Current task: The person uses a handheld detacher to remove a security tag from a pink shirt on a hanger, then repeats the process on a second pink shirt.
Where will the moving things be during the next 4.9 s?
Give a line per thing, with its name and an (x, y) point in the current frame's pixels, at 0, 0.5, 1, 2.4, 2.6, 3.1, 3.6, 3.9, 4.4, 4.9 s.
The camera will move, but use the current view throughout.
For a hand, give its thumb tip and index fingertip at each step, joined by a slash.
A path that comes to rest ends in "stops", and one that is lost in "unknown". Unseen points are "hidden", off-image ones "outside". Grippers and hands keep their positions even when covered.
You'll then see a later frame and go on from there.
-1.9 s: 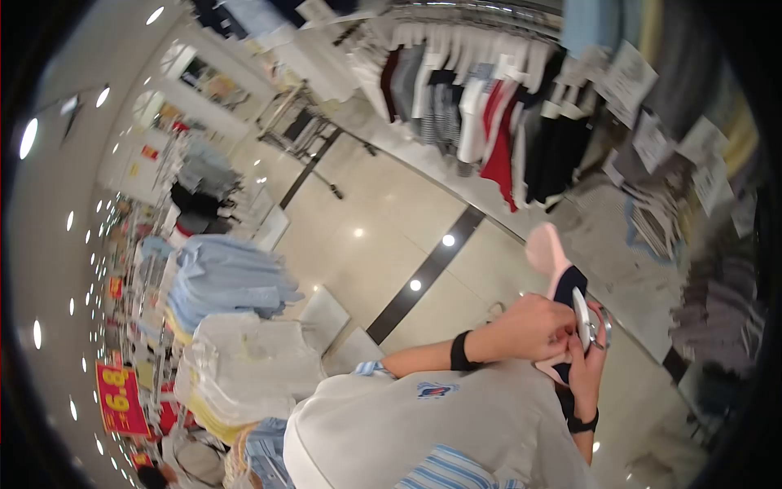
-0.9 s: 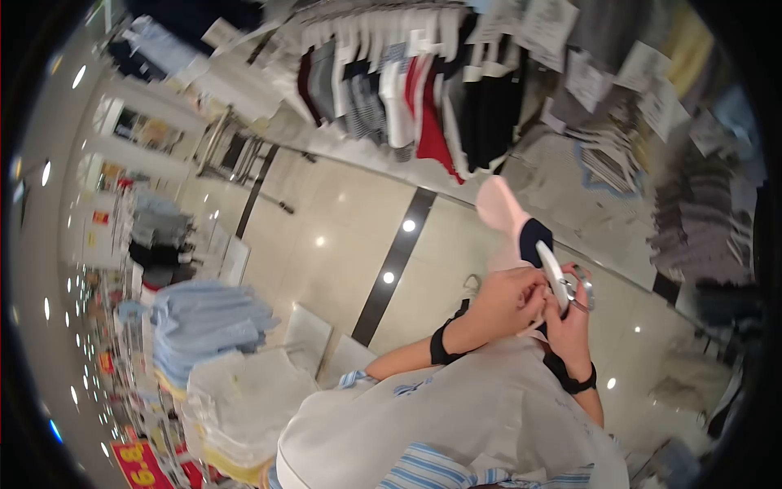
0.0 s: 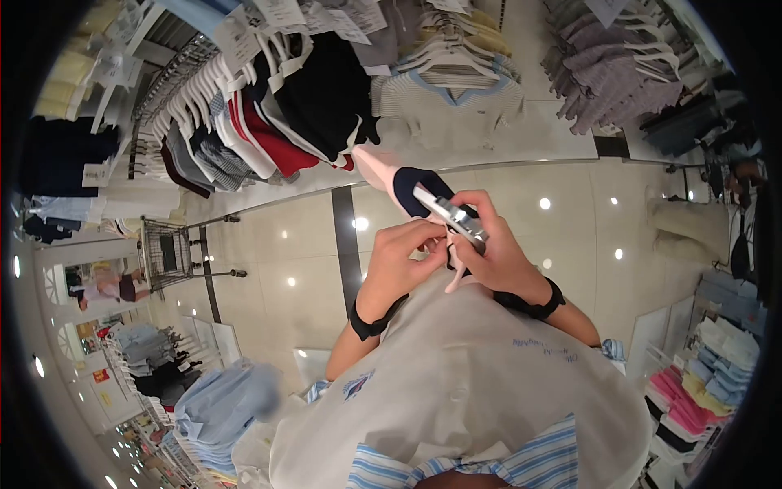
pink shirt with navy collar on a white hanger: (418, 191) (470, 187) (524, 189) (361, 206) (375, 198) (390, 196) stops
left hand: (443, 246)/(444, 236) (485, 241)/(484, 228) (512, 240)/(508, 234) (392, 252)/(386, 241) (398, 242)/(393, 233) (405, 237)/(404, 224) (410, 239)/(408, 227) (409, 240)/(409, 227) (412, 242)/(403, 231) (406, 239)/(400, 229)
right hand: (461, 239)/(456, 204) (506, 243)/(503, 204) (535, 243)/(531, 207) (393, 244)/(392, 205) (403, 244)/(404, 205) (426, 235)/(425, 196) (427, 227)/(427, 191) (427, 226)/(427, 191) (416, 240)/(418, 189) (417, 233)/(420, 184)

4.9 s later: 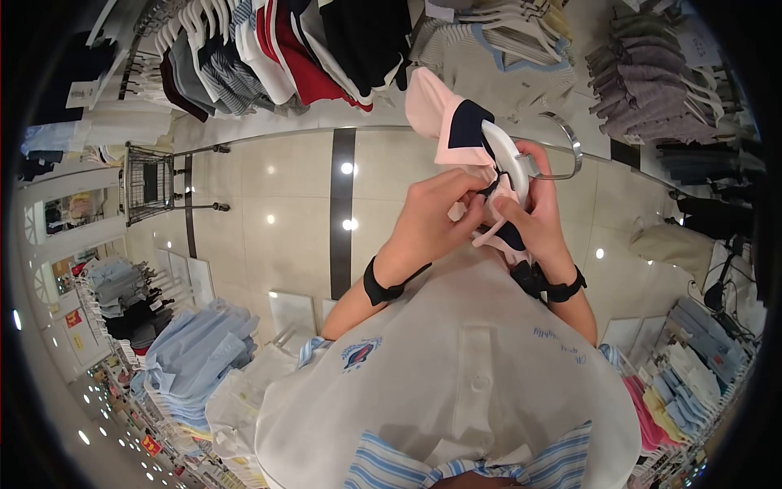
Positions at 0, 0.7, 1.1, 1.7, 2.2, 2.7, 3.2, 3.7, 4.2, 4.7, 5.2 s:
pink shirt with navy collar on a white hanger: (468, 149) (508, 153) (577, 165) (593, 159) (574, 139) (435, 99) (291, 126) (289, 131) (404, 161) (538, 255) (526, 259)
left hand: (480, 202)/(479, 189) (506, 205)/(515, 196) (567, 222)/(581, 208) (594, 209)/(600, 199) (563, 182)/(565, 172) (426, 148)/(425, 137) (291, 170)/(290, 157) (289, 171)/(287, 162) (392, 211)/(390, 202) (531, 312)/(529, 303) (543, 307)/(539, 301)
right hand: (497, 199)/(510, 145) (533, 195)/(551, 147) (609, 208)/(610, 156) (627, 199)/(615, 142) (597, 167)/(596, 120) (467, 115)/(484, 76) (299, 132)/(333, 88) (296, 142)/(323, 100) (460, 188)/(477, 128) (580, 272)/(577, 213) (579, 273)/(548, 228)

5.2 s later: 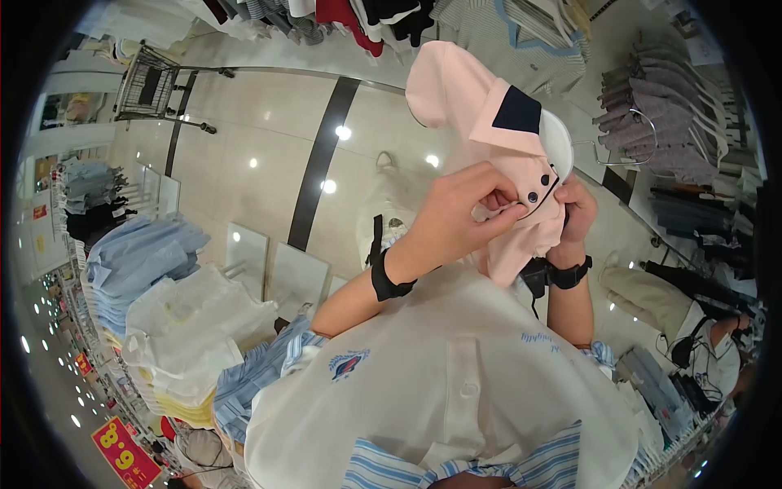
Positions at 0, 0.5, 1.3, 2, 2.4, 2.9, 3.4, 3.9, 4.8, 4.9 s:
pink shirt with navy collar on a white hanger: (503, 156) (410, 49) outside (410, 8) (387, 15) (379, 14) (392, 15) (410, 15) (370, 27) (369, 24)
left hand: (517, 213)/(513, 200) (394, 119)/(391, 103) (378, 18)/(374, 4) (397, 51)/(396, 50) (391, 51)/(386, 51) (380, 52)/(382, 46) (389, 59)/(394, 44) (398, 57)/(398, 45) (378, 67)/(379, 62) (379, 67)/(378, 64)
right hand: (562, 193)/(531, 143) (496, 77)/(455, 35) (410, 16)/(414, 2) (413, 49)/(416, 17) (408, 65)/(404, 29) (396, 54)/(396, 25) (405, 59)/(403, 30) (411, 55)/(415, 27) (393, 64)/(390, 36) (390, 60)/(388, 33)

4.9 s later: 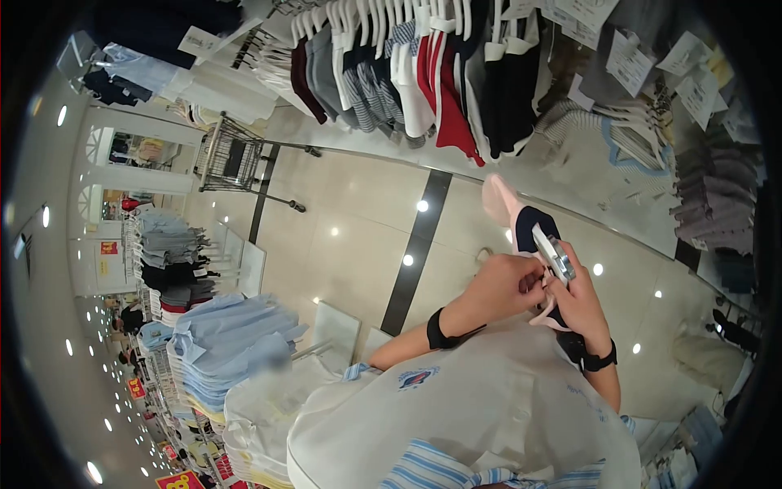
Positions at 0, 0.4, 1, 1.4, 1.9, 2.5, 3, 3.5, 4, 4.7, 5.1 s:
pink shirt with navy collar on a white hanger: (529, 229) (536, 230) (548, 234) (564, 237) (557, 232) (502, 212) (513, 228) (581, 263) (642, 307) (612, 321) (577, 288)
left hand: (540, 285)/(538, 278) (546, 287)/(543, 278) (552, 283)/(548, 281) (551, 280)/(555, 272) (561, 283)/(562, 271) (500, 251)/(496, 242) (510, 267)/(510, 258) (571, 304)/(575, 296) (630, 347)/(631, 339) (607, 361)/(596, 363) (578, 328)/(559, 327)
right hand: (550, 280)/(548, 244) (554, 281)/(552, 242) (564, 283)/(560, 246) (592, 272)/(590, 228) (589, 263)/(582, 221) (508, 242)/(519, 204) (516, 263)/(541, 231) (583, 300)/(602, 265) (636, 351)/(643, 308) (614, 362)/(621, 323) (586, 329)/(593, 288)

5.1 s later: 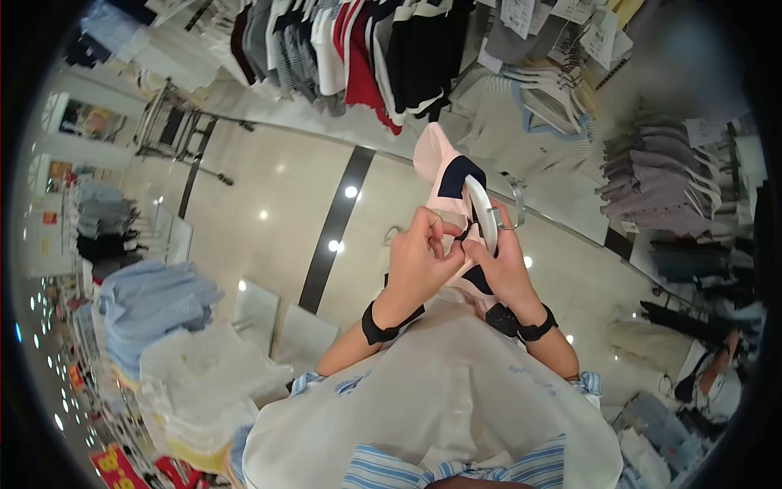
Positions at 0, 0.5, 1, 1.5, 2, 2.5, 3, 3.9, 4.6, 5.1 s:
pink shirt with navy collar on a white hanger: (453, 196) (372, 149) (377, 155) (497, 195) (551, 231) (461, 182) (353, 148) (373, 145) (575, 236) (589, 245)
left hand: (461, 243)/(434, 234) (364, 188)/(347, 169) (367, 203)/(367, 187) (484, 251)/(485, 231) (527, 277)/(525, 261) (457, 242)/(448, 223) (353, 193)/(349, 180) (360, 189)/(363, 177) (546, 277)/(549, 266) (557, 292)/(558, 284)
right hand: (469, 240)/(475, 201) (370, 182)/(396, 154) (372, 191)/(395, 163) (493, 248)/(505, 210) (542, 277)/(556, 235) (466, 232)/(479, 194) (360, 170)/(381, 151) (368, 179)/(395, 150) (568, 272)/(587, 245) (586, 282)/(601, 248)

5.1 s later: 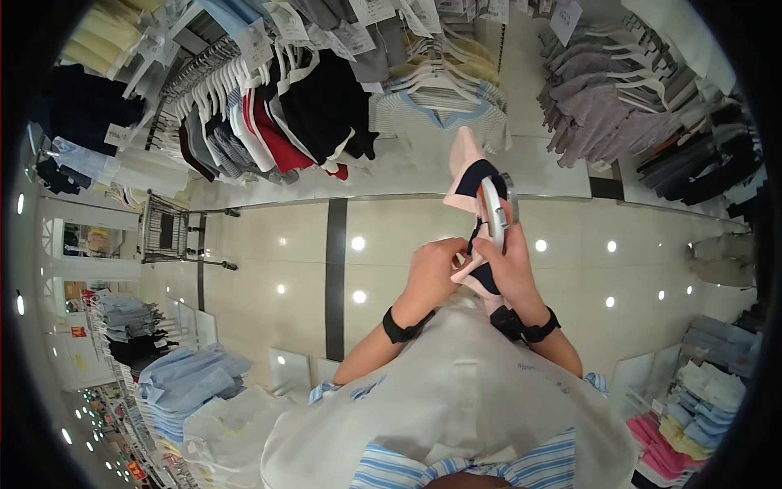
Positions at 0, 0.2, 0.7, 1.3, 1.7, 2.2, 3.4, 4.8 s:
pink shirt with navy collar on a white hanger: (475, 205) (462, 204) (359, 195) (296, 199) (296, 195) (401, 220) (415, 234) (350, 221)
left hand: (468, 263)/(466, 255) (455, 265)/(454, 259) (360, 245)/(359, 245) (299, 238)/(305, 228) (291, 228)/(291, 208) (414, 258)/(412, 245) (424, 277)/(420, 264) (355, 256)/(352, 248)
right hand: (478, 241)/(488, 202) (465, 237)/(473, 197) (359, 217)/(370, 185) (293, 208)/(314, 183) (309, 220)/(323, 187) (420, 258)/(419, 223) (427, 271)/(428, 237) (367, 245)/(376, 219)

